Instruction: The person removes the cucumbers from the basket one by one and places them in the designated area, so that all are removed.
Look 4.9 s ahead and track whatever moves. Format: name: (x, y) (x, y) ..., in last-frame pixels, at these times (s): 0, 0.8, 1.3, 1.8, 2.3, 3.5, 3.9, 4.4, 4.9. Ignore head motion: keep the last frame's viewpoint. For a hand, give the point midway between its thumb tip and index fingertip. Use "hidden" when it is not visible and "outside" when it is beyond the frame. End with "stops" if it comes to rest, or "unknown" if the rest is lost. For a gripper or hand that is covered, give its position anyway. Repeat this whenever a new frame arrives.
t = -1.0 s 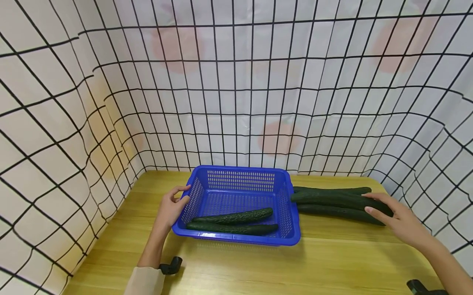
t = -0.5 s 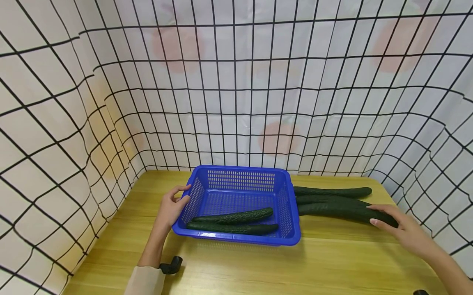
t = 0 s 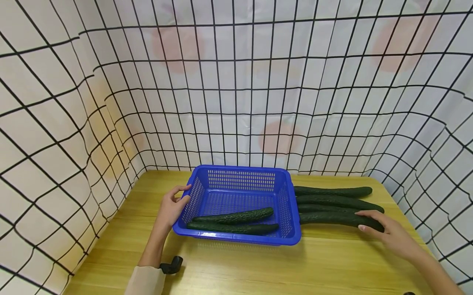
right hand: (359, 218) (355, 221) (349, 215) (327, 200) (296, 194) (249, 203) (248, 209) (250, 220) (250, 218)

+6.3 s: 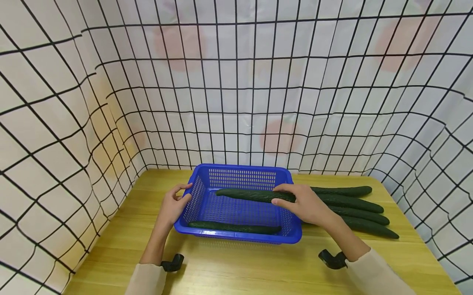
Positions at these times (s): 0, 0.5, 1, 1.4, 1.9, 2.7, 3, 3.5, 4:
bumpy dark green cucumber: (256, 195) (285, 194) (312, 199) (333, 205) (344, 220) (335, 232) (335, 232) (344, 235) (344, 235)
right hand: (275, 196) (303, 196) (328, 203) (349, 210) (359, 222) (348, 233) (347, 233) (345, 227) (321, 207)

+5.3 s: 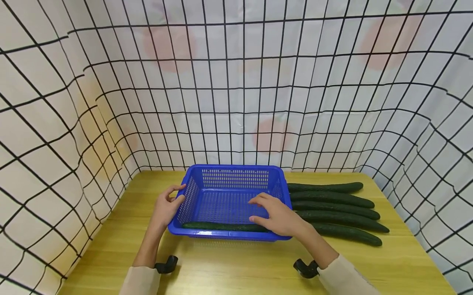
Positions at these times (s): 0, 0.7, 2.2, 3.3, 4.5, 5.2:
dark green cucumber: (228, 227) (228, 227) (231, 220) (254, 201) (329, 209) (337, 230)
right hand: (252, 210) (245, 222) (245, 217) (276, 198) (350, 213) (356, 234)

